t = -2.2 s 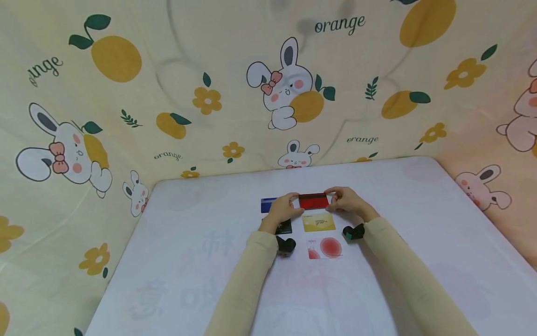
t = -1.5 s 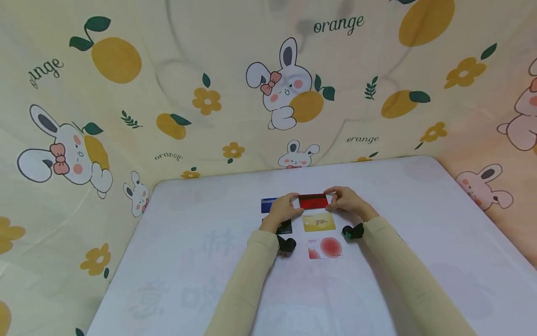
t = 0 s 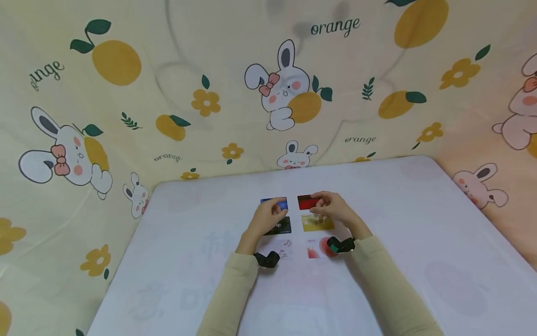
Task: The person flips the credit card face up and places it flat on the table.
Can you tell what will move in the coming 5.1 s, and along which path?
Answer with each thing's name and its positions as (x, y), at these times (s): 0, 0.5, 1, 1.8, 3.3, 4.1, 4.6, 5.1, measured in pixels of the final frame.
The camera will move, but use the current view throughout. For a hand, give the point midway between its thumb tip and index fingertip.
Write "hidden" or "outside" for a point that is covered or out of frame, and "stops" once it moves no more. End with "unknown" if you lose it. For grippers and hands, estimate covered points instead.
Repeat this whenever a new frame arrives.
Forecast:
left hand: (291, 205) (281, 216) (271, 221) stops
right hand: (315, 204) (305, 214) (295, 220) (292, 223) (293, 224) (290, 220) stops

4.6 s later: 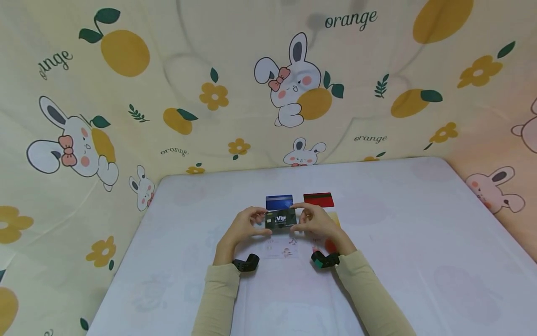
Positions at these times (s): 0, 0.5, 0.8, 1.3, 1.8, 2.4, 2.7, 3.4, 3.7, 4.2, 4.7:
left hand: (275, 222) (277, 220) (280, 218) (286, 221) (289, 222) (288, 220) (286, 215) (290, 214) stops
right hand: (295, 218) (294, 218) (293, 219) (290, 221) (289, 222) (290, 220) (289, 220) (285, 224) stops

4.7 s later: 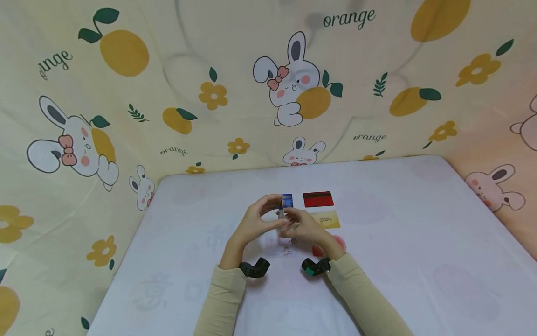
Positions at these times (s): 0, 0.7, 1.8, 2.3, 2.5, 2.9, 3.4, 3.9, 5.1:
left hand: (289, 209) (282, 207) (272, 211) (271, 214) (271, 215) (271, 217) (271, 220) stops
right hand: (284, 223) (289, 220) (295, 216) (296, 216) (296, 216) stops

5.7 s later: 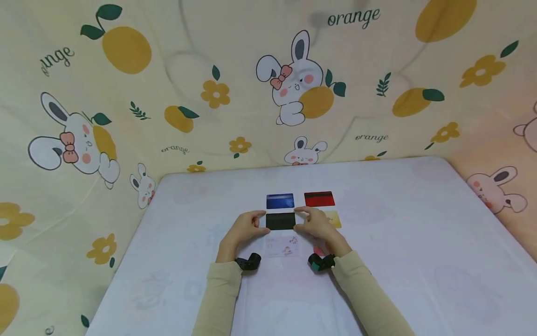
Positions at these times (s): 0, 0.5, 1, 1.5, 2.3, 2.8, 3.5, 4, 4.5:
left hand: (272, 221) (284, 217) (304, 222) (315, 221) (317, 221) stops
right hand: (298, 219) (307, 218) (325, 217) (337, 217) stops

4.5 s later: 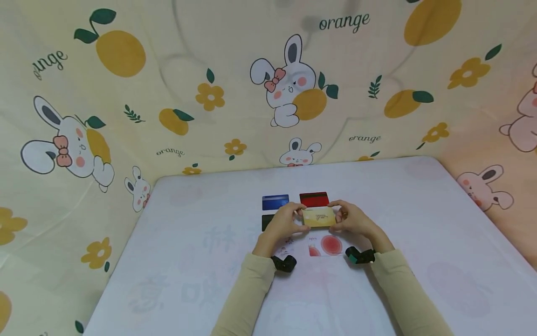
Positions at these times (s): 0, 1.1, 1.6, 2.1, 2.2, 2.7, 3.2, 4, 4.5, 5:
left hand: (313, 218) (312, 218) (314, 219) (314, 218) (314, 217) (319, 214) (322, 214) (322, 213) (321, 209) (323, 208)
right hand: (334, 218) (334, 212) (336, 210) (334, 208) (333, 209) (328, 212) (326, 213) (325, 211) (324, 213) (319, 216)

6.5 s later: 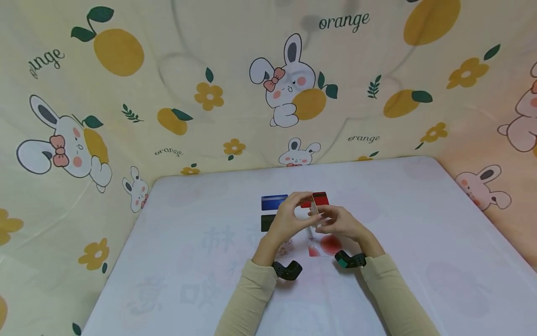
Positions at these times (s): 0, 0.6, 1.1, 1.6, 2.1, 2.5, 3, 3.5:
left hand: (322, 205) (320, 203) (318, 204) (317, 205) (313, 207) (311, 210) (311, 214) (311, 216)
right hand: (317, 220) (321, 218) (324, 217) (328, 215) (331, 214) (334, 214) stops

